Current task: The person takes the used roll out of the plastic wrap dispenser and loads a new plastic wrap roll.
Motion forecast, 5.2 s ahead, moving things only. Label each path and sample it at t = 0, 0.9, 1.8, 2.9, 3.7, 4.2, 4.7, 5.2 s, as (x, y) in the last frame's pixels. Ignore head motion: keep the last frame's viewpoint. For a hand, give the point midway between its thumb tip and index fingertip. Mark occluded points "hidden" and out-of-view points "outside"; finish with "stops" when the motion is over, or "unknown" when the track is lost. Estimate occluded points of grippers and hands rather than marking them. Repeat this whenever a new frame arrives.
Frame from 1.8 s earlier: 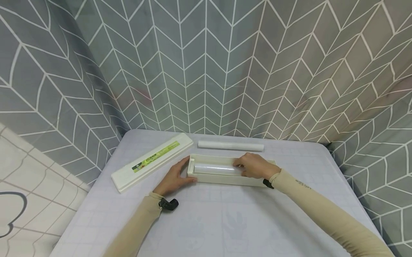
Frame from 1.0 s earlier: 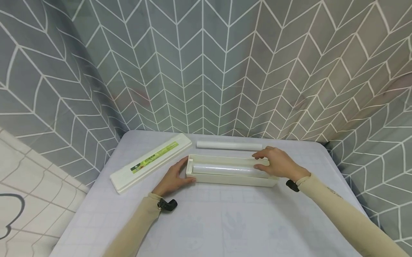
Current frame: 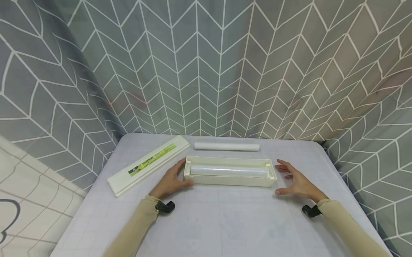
white dispenser lid with green label: (150, 164) (150, 164) (150, 163) (150, 162) (153, 155) (166, 149) (199, 148) (218, 156)
left hand: (189, 172) (142, 156) (139, 170) (141, 169) (139, 164) (150, 158) (180, 156) (200, 161)
right hand: (276, 177) (271, 175) (264, 173) stops

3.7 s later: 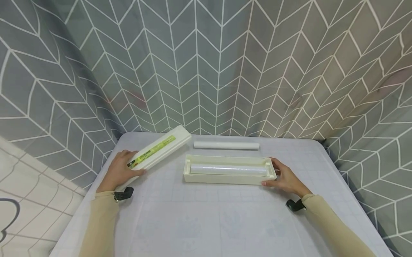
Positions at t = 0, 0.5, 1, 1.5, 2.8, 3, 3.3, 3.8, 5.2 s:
white dispenser lid with green label: (153, 153) (165, 148) (198, 147) (217, 155) (232, 164) stops
left hand: (139, 162) (150, 157) (179, 155) (199, 160) (218, 166) stops

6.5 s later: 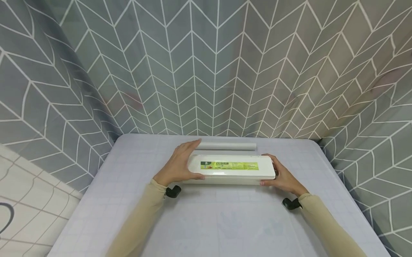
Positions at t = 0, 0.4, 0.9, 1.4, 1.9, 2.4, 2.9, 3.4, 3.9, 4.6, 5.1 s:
left hand: (201, 160) (183, 165) stops

